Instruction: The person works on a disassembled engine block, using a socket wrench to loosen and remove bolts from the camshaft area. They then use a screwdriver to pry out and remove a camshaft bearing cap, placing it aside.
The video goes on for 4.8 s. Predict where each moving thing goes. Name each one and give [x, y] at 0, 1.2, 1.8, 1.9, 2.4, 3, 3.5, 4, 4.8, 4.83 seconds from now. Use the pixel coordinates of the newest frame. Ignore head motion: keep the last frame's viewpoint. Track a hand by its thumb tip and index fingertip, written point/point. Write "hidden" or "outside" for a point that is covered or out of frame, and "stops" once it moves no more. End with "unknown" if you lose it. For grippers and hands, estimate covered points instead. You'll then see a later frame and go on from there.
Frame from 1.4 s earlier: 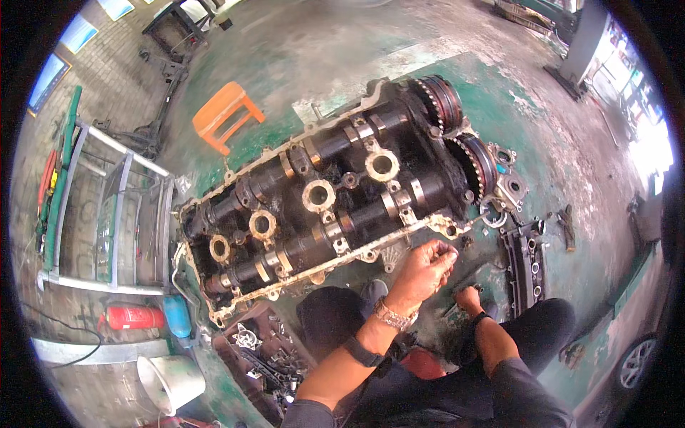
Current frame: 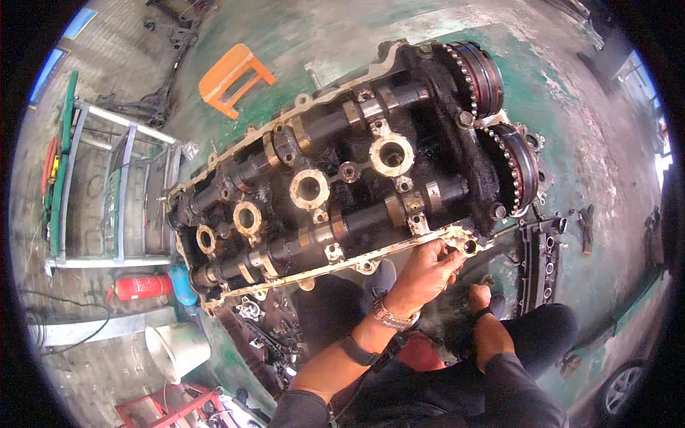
chrome ratchet wrench: hidden [618, 220] [430, 152] [422, 105] [357, 134] [341, 158] [330, 210] [372, 141] [474, 226] [469, 230]
chrome socket: hidden hidden hidden hidden [309, 85] [300, 173] [297, 226] hidden hidden hidden
left hand: [466, 252]/[464, 259] [467, 233]/[463, 241] [456, 232]/[453, 237] [454, 231]/[452, 235] [455, 230]/[457, 229] [452, 234]/[456, 232] [454, 233]/[449, 237] [460, 234]/[458, 240] [467, 285]/[472, 268] [468, 286]/[476, 266]
right hand: [472, 284]/[474, 290] [626, 213]/[613, 181] [457, 235]/[441, 166] [444, 201]/[434, 121] [398, 195]/[379, 139] [398, 193]/[366, 153] [382, 224]/[350, 196] [422, 173]/[406, 149] [485, 253]/[496, 236] [484, 259]/[495, 243]

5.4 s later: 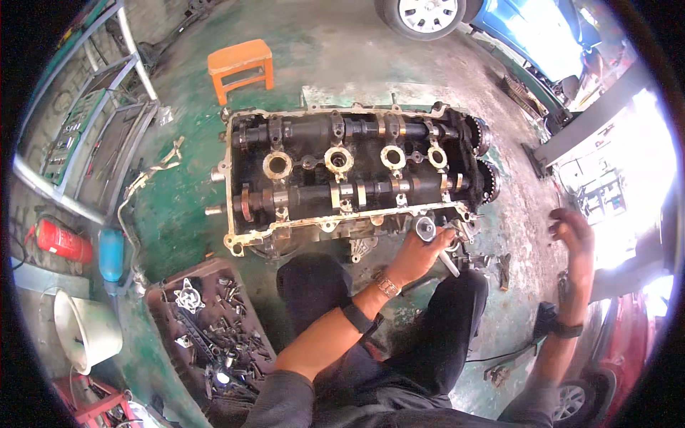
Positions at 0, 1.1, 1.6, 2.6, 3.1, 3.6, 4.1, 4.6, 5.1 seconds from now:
chrome ratchet wrench: [437, 247] [431, 251] [432, 251] [436, 246] [430, 245] [437, 239] [449, 259] [444, 234] [390, 156]
left hand: [449, 239]/[452, 237] [447, 238]/[446, 246] [447, 237]/[438, 245] [450, 239]/[436, 228] [444, 234]/[433, 223] [447, 248]/[438, 221] [460, 263]/[462, 260] [459, 278]/[460, 257] [452, 265]/[447, 246]
right hand: [559, 226]/[556, 215] outside outside [582, 326]/[580, 321] [525, 57]/[516, 46] [351, 158]/[349, 153] [447, 236]/[449, 214] [438, 244]/[439, 224] [399, 171]/[387, 145]

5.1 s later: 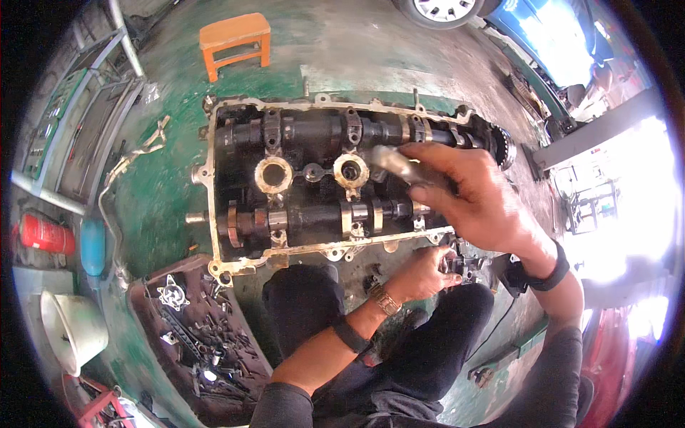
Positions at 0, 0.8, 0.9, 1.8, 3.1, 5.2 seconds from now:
chrome ratchet wrench: [415, 173] [380, 173] [377, 174] [472, 272] [420, 252] [415, 268]
left hand: [455, 280]/[451, 259] [461, 269]/[452, 254] [462, 268]/[453, 253] [475, 295]/[474, 276] [433, 255]/[428, 257] [423, 277]/[423, 274]
right hand: [424, 193]/[412, 158] [395, 185]/[369, 156] [397, 186]/[368, 159] [472, 284]/[476, 267] [459, 234]/[459, 231] [399, 203]/[404, 196]

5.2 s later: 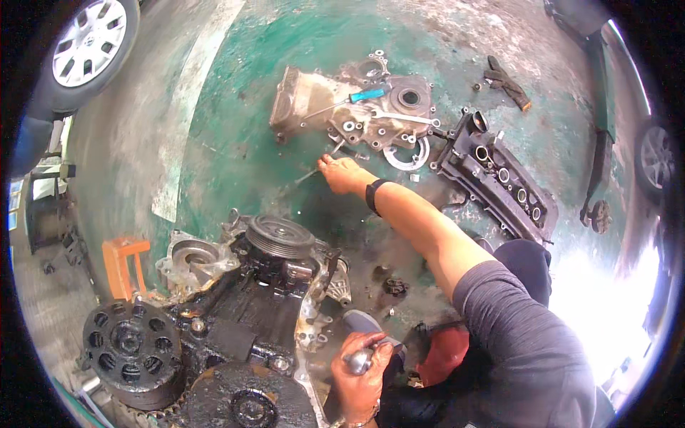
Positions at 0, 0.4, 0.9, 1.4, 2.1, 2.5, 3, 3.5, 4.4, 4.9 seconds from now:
chrome ratchet wrench: [364, 356] [365, 355] [368, 351] [375, 350] [406, 332] [399, 328] [401, 326] [402, 336] [402, 329] [400, 335]
long thin screwdriver-like rod: [321, 166] [347, 180] [374, 190] [406, 203] hidden hidden outside outside outside outside
left hand: [388, 345]/[384, 340] [393, 342]/[383, 337] [394, 341]/[384, 337] [403, 340]/[395, 335] [428, 335]/[411, 335] [420, 336]/[402, 328] [422, 335]/[400, 331] [419, 343]/[400, 338] [420, 338]/[400, 330] [415, 347]/[399, 333]
right hand: [327, 177]/[322, 162] [338, 191]/[340, 190] [363, 207]/[366, 204] [400, 210]/[404, 208] [545, 5]/outside unknown

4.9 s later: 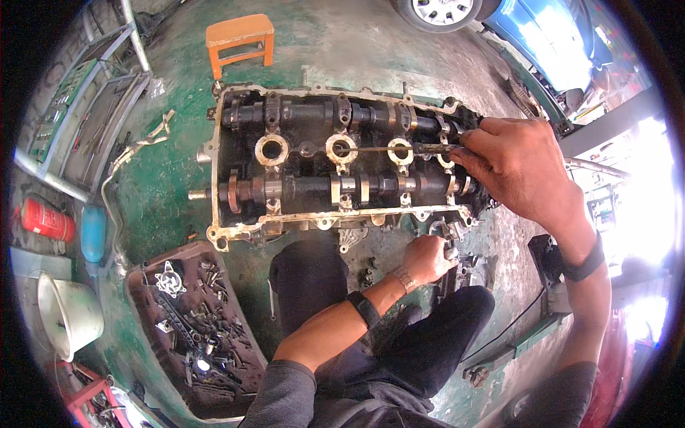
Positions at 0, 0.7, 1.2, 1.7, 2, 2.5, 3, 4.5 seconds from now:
long thin screwdriver-like rod: [437, 148] [462, 128] [452, 145] [441, 146] [432, 149] [409, 154] [412, 157] [400, 178]
right hand: [464, 155]/[482, 151] [491, 139]/[505, 153] [481, 149]/[492, 154] [469, 151]/[484, 148] [469, 155]/[489, 153] [447, 164]/[469, 162] [450, 166]/[471, 167] [426, 184]/[433, 189]

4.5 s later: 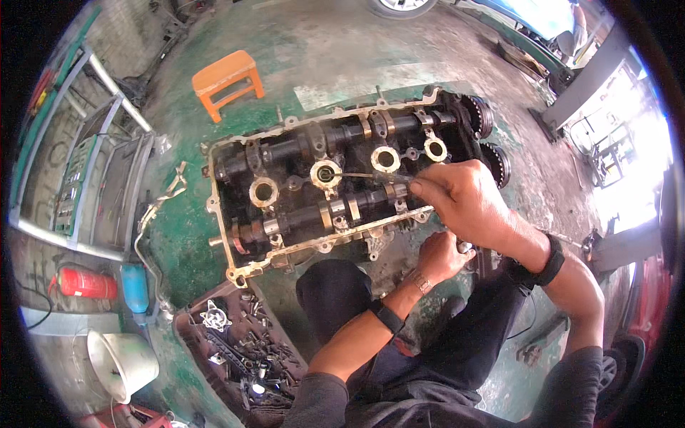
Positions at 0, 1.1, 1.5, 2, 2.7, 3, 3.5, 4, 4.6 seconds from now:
chrome ratchet wrench: [464, 246] [464, 245] [464, 245] [436, 244] [456, 245] [458, 238] hidden hidden [439, 241]
long thin screwdriver-like rod: [398, 182] [386, 189] [498, 166] [529, 205] [481, 229] [490, 227] stops
chrome socket: hidden hidden hidden hidden hidden hidden [255, 211] [270, 205] [474, 245]
left hand: [472, 257]/[461, 244] [470, 245]/[461, 236] [472, 253]/[456, 250] [451, 253]/[434, 252] [466, 251]/[451, 250] [465, 248]/[451, 245] [456, 232]/[452, 217] [466, 223]/[463, 206] [453, 246]/[450, 240]
right hand: [415, 186]/[426, 188] [404, 199]/[412, 202] [509, 191]/[510, 176] [533, 206]/[530, 200] [502, 217]/[501, 210] [540, 143]/[538, 133] [275, 209]/[259, 193] [280, 203]/[263, 194] [467, 259]/[468, 236]

